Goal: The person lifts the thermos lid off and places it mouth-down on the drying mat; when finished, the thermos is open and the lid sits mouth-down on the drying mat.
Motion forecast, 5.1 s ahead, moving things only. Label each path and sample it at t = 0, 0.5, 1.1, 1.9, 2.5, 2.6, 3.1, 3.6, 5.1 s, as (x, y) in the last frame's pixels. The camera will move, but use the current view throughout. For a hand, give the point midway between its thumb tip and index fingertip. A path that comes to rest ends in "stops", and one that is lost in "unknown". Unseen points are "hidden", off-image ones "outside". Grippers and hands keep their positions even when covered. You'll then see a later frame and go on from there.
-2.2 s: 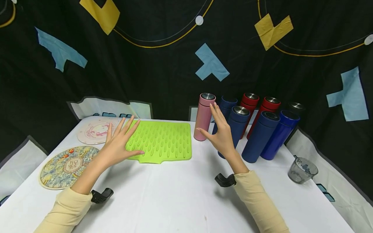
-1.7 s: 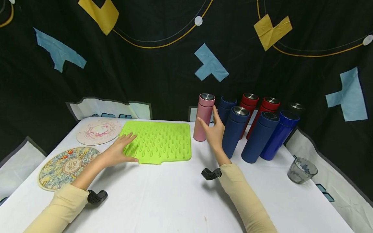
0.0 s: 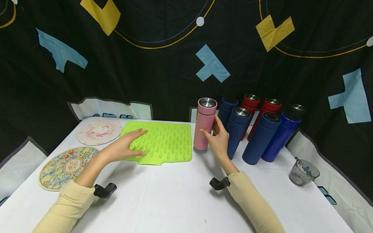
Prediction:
pink thermos body: (203, 131) (204, 136) (203, 138) (207, 142) (212, 135) (212, 135) (206, 141) (213, 133) (206, 139)
pink lid with steel top: (207, 106) (197, 110) (181, 131) (180, 138) (179, 127) (179, 127) (179, 138) (179, 130) (181, 135)
left hand: (143, 142) (168, 129) (180, 133) (179, 139) (177, 129) (177, 129) (180, 140) (180, 129) (179, 137)
right hand: (203, 122) (200, 125) (193, 137) (196, 142) (196, 135) (196, 135) (196, 142) (197, 135) (197, 140)

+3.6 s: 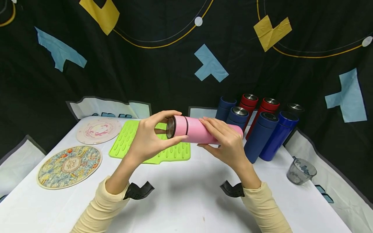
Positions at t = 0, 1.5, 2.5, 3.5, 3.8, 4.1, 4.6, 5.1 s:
pink thermos body: (211, 131) (204, 137) stops
left hand: (178, 127) (177, 135) stops

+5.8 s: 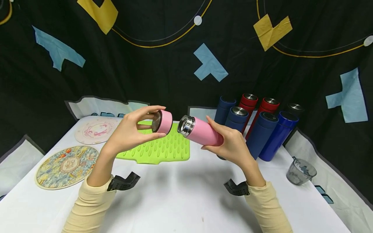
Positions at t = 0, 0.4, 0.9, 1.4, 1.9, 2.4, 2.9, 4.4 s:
pink thermos body: (201, 131) (200, 135) (195, 131) (192, 122) (197, 115) stops
pink lid with steel top: (162, 122) (139, 119) (132, 117) (127, 123) (128, 127) stops
left hand: (159, 122) (138, 118) (130, 117) (126, 122) (127, 125) (126, 125) (125, 125) (136, 153)
right hand: (200, 134) (193, 134) (191, 127) (189, 117) (194, 111) (193, 109) (195, 111) (235, 130)

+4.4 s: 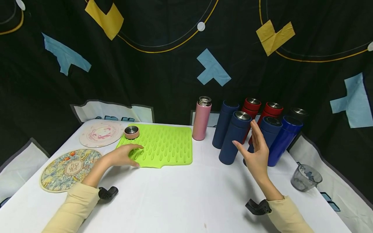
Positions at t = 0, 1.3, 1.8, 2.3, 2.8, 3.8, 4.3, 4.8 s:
navy thermos body: (234, 141) (233, 140) (228, 141) (216, 135) (203, 146) (210, 145) (204, 148) (210, 146)
navy lid with steel top: (241, 119) (242, 120) (232, 116) (213, 108) (182, 138) (179, 139) (180, 144) (180, 142)
left hand: (139, 156) (139, 157) (143, 146) (161, 131) (176, 142) (177, 137) (179, 145) (180, 144)
right hand: (238, 133) (230, 134) (224, 132) (211, 126) (193, 145) stops

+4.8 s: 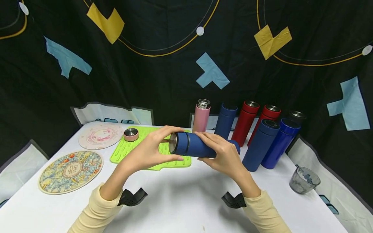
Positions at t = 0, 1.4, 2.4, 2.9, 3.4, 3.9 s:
navy thermos body: (209, 146) (205, 147) (204, 148) (204, 147) (204, 147) (201, 144)
navy lid with steel top: (179, 144) (178, 144) (179, 145) (180, 143) (179, 143) (172, 136)
left hand: (179, 145) (180, 146) (178, 147) (178, 146) (179, 145) (171, 138)

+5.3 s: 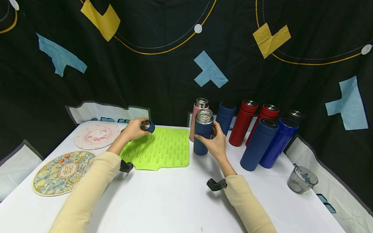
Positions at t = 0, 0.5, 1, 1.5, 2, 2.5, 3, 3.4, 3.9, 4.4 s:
navy thermos with black top: (223, 122) (223, 122) (223, 122) (223, 122) (223, 122) (221, 127) (226, 133) (222, 140) (197, 141) (187, 149)
left hand: (146, 126) (145, 131) (144, 131) (144, 132) (137, 150) (135, 162) (139, 152) (148, 138) (166, 135) (174, 147)
right hand: (198, 127) (198, 125) (198, 128) (202, 132) (219, 129) (219, 124) (225, 129) (220, 137) (196, 143) (189, 150)

